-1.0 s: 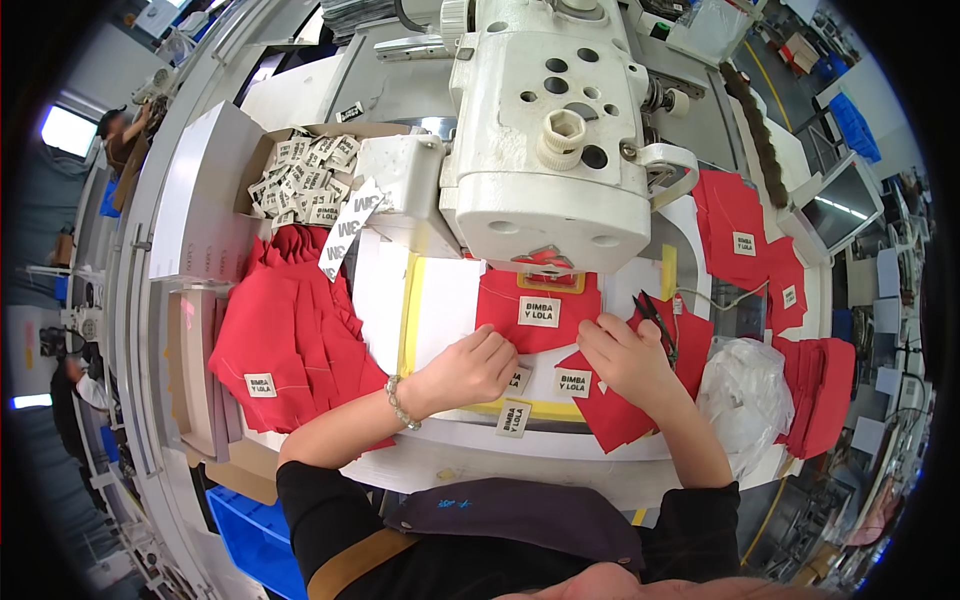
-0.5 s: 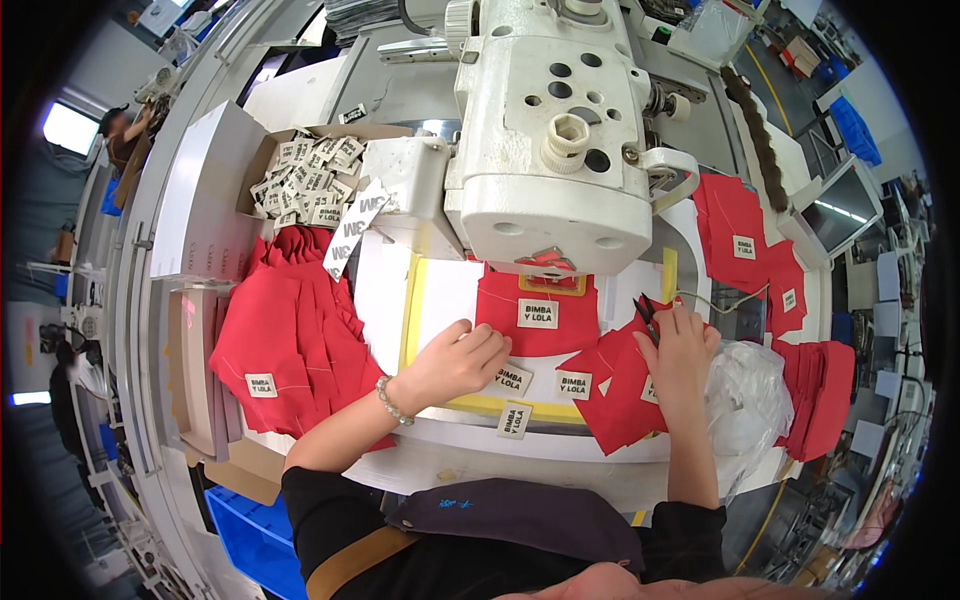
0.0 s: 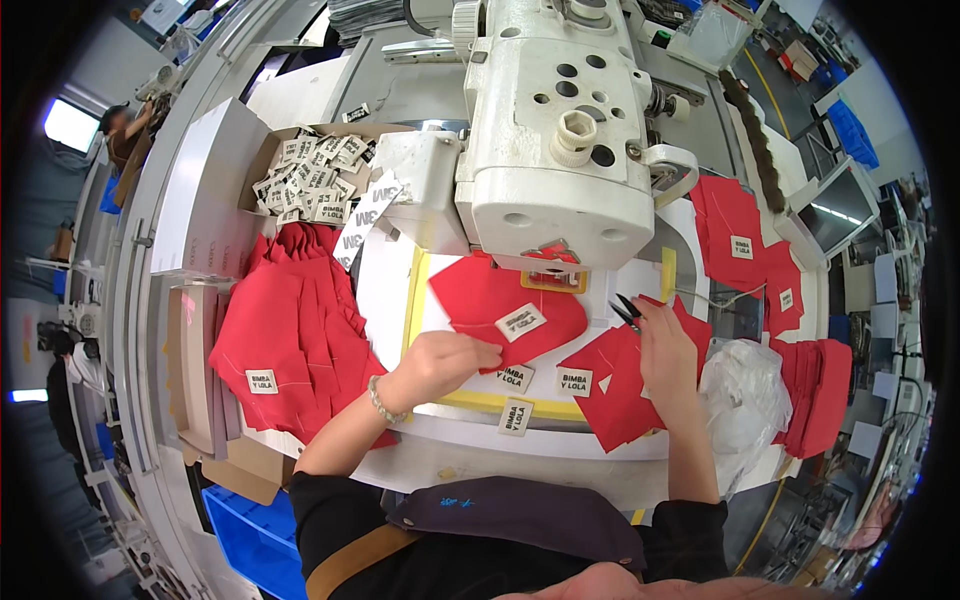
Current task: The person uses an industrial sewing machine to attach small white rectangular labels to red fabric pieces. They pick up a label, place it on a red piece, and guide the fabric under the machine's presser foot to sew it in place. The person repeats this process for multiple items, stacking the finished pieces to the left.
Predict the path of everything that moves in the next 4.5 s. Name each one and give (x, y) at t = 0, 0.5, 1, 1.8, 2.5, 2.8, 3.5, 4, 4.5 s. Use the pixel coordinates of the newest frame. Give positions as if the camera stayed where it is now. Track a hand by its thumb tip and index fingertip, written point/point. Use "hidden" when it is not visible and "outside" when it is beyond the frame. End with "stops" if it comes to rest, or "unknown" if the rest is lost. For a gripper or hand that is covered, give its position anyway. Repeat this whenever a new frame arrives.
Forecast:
red fabric piece with white label: (507, 310) (447, 339) (434, 340) (437, 341) (441, 341) (439, 341) (426, 319) (424, 319) (441, 345)
black thread snips: (631, 315) (520, 310) (548, 301) (604, 324) stops
left hand: (477, 367)/(490, 357) (438, 419)/(452, 406) (410, 413)/(422, 401) (411, 411)/(420, 398) (414, 410)/(426, 396) (413, 409)/(424, 396) (373, 324)/(381, 314) (371, 322)/(381, 310) (387, 401)/(416, 394)
right hand: (637, 326)/(637, 303) (548, 321)/(527, 300) (561, 312)/(556, 286) (496, 359)/(473, 341) (496, 393)/(476, 380) (494, 398)/(474, 385) (524, 390)/(505, 367) (535, 392)/(518, 373) (538, 388)/(522, 375)

